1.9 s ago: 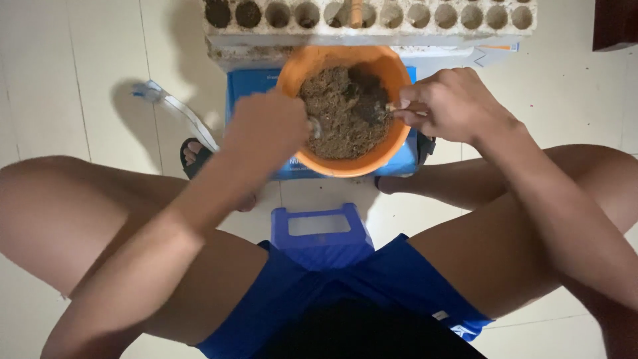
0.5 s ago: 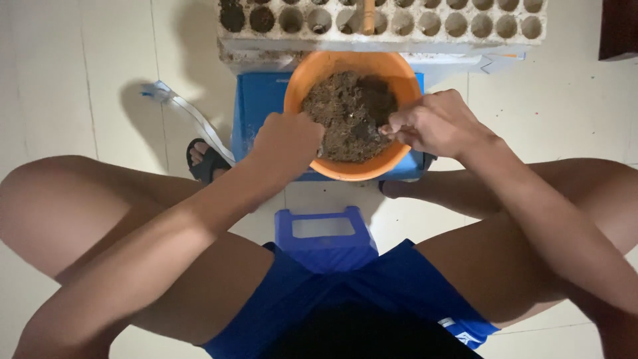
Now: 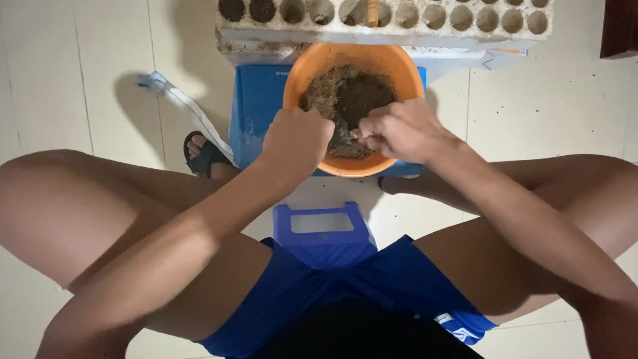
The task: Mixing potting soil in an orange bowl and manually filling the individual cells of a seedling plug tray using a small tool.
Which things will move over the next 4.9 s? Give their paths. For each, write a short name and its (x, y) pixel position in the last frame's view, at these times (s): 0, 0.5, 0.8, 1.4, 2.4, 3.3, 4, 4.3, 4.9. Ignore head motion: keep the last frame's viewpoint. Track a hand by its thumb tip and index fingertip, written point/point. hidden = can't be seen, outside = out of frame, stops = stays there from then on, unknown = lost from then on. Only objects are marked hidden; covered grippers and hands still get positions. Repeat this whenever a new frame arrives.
small wide-blade trowel with wooden handle: (351, 134) (389, 121) (371, 126) (414, 104) (372, 112) (396, 104) (397, 121) (403, 117) (380, 122)
small narrow trowel with wooden handle: (332, 138) (325, 138) (316, 124) (299, 98) (313, 85) (313, 110) (327, 130) (332, 138) (324, 120)
left hand: (313, 132)/(307, 151) (297, 128)/(299, 149) (316, 129)/(317, 151) (268, 117)/(275, 134) (283, 106)/(293, 109) (290, 104)/(285, 127) (325, 148)/(323, 159) (306, 147)/(305, 159) (304, 139)/(304, 154)
right hand: (365, 143)/(374, 142) (414, 125)/(415, 124) (386, 131)/(391, 130) (428, 102)/(450, 103) (376, 115)/(387, 113) (423, 115)/(425, 110) (410, 125)/(410, 127) (424, 128)/(427, 123) (389, 131)/(390, 132)

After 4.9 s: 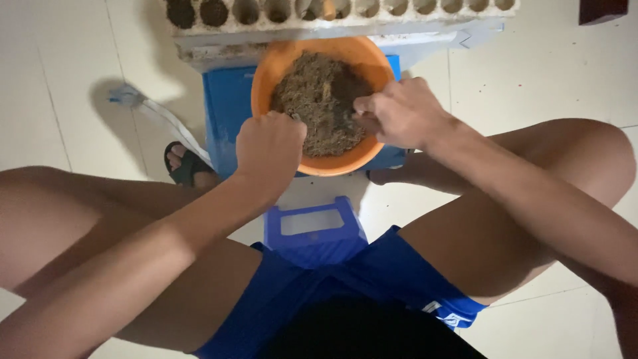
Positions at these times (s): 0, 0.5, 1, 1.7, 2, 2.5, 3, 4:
small wide-blade trowel with wooden handle: (355, 116) (331, 119) (347, 117) (353, 91) (366, 94) (334, 83) (363, 87) (359, 89)
small narrow trowel with wooden handle: (297, 119) (294, 126) (305, 114) (320, 98) (298, 87) (297, 74) (275, 87) hidden
left hand: (279, 141)/(281, 156) (270, 134)/(269, 158) (272, 139)/(271, 161) (289, 111)/(299, 127) (273, 113)/(288, 125) (269, 96)/(284, 112) (264, 88)/(259, 83) (275, 86)/(282, 109)
right hand: (364, 124)/(366, 124) (345, 126)/(348, 125) (365, 124)/(368, 126) (363, 86)/(377, 94) (384, 94)/(389, 101) (343, 71)/(355, 79) (373, 84)/(387, 81) (377, 87)/(381, 85)

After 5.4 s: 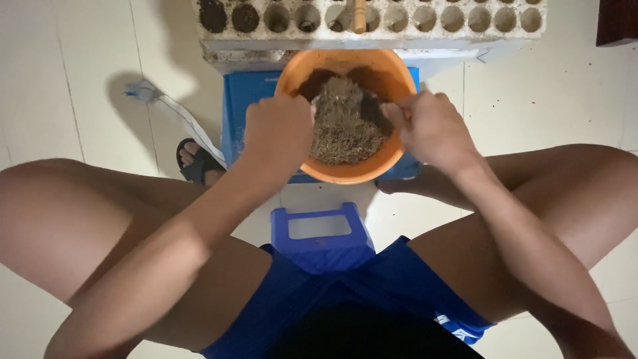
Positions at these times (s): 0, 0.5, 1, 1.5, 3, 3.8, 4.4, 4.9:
small wide-blade trowel with wooden handle: (379, 110) (380, 141) (340, 121) (380, 100) (354, 115) (399, 127) (389, 128) (380, 133)
small narrow trowel with wooden handle: (314, 108) (314, 141) (299, 114) hidden hidden hidden (321, 126) (318, 126)
left hand: (296, 126)/(291, 137) (291, 152)/(287, 174) (270, 142)/(272, 157) (268, 145)/(264, 164) (283, 131)/(286, 150) (326, 132)/(312, 142) (320, 133)/(310, 140) (316, 138)/(301, 143)
right hand: (390, 104)/(405, 137) (388, 154)/(390, 155) (348, 132)/(349, 127) (389, 105)/(405, 110) (366, 116)/(373, 123) (405, 136)/(394, 124) (392, 137)/(386, 131) (385, 142)/(378, 137)

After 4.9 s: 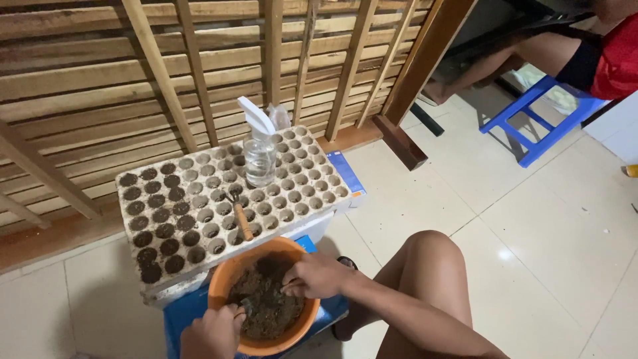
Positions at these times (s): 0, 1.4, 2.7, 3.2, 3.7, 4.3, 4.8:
small wide-blade trowel with wooden handle: (284, 289) (287, 289) (272, 284) (276, 267) (286, 274) (279, 271) (280, 266)
small narrow trowel with wooden handle: (242, 308) (242, 308) hidden hidden hidden (259, 312) (245, 293)
left hand: (243, 318)/(234, 328) (224, 327)/(237, 308) (228, 314)/(237, 322) (226, 309)/(212, 321) (236, 323)/(232, 317) (260, 317)/(250, 330) (246, 299)/(236, 315)
right hand: (290, 293)/(285, 292) (295, 295)/(283, 292) (290, 283)/(271, 282) (289, 269)/(276, 266) (299, 273)/(281, 276) (290, 271)/(277, 271) (289, 269)/(278, 269)

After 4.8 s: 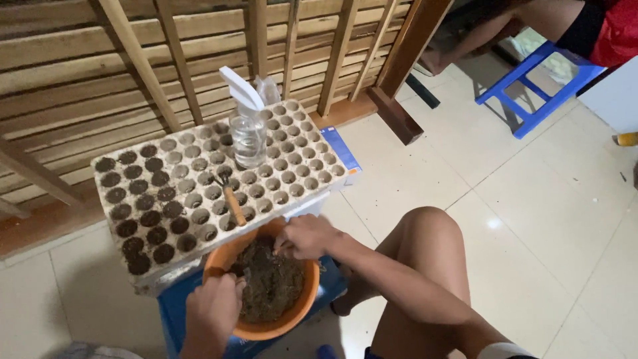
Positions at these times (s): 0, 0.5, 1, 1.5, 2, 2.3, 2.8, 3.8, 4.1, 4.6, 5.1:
small wide-blade trowel with wooden handle: (278, 250) (273, 256) (281, 255) (274, 250) (292, 262) (284, 271) (289, 270) (288, 284) (274, 291) (283, 283) (271, 296)
small narrow trowel with wooden handle: (243, 278) (241, 280) (239, 289) (242, 289) (246, 288) (248, 288) (238, 298) (245, 316) (246, 308) hidden hidden
left hand: (244, 285)/(235, 301) (241, 281)/(233, 302) (239, 293)/(234, 315) (243, 277)/(248, 290) (236, 304)/(240, 312) (240, 300)/(231, 325) (223, 309)/(223, 332) (226, 333)/(231, 350) (230, 326)/(234, 342) (222, 331)/(231, 348) (227, 319)/(234, 336)
right hand: (287, 253)/(276, 253) (282, 257)/(284, 261) (282, 254)/(293, 252) (272, 249)/(285, 251) (292, 265)/(304, 264) (293, 278)/(296, 274) (296, 273)/(298, 269) (295, 284)/(303, 281) (287, 292)/(281, 292) (293, 286)/(292, 286) (281, 295)/(281, 295)

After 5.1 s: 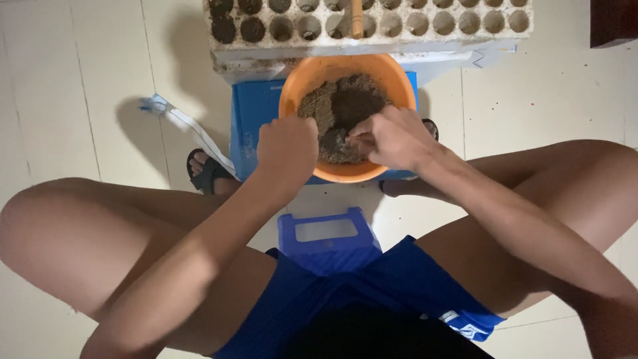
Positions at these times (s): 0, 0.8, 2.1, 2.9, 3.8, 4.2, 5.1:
small wide-blade trowel with wooden handle: (347, 140) (367, 133) (405, 105) (385, 118) (374, 117) (356, 132) (375, 134)
small narrow trowel with wooden handle: hidden hidden (352, 131) (339, 147) (312, 116) (320, 117) (331, 133)
left hand: (296, 139)/(299, 157) (282, 142)/(284, 163) (339, 140)/(325, 158) (334, 149)/(321, 159) (306, 117)/(284, 135) (312, 120)/(294, 130) (320, 138)/(310, 147)
right hand: (359, 144)/(357, 145) (379, 136)/(387, 146) (422, 113)/(413, 104) (395, 123)/(394, 119) (382, 115)/(391, 129) (359, 135)/(365, 145) (381, 143)/(385, 141)

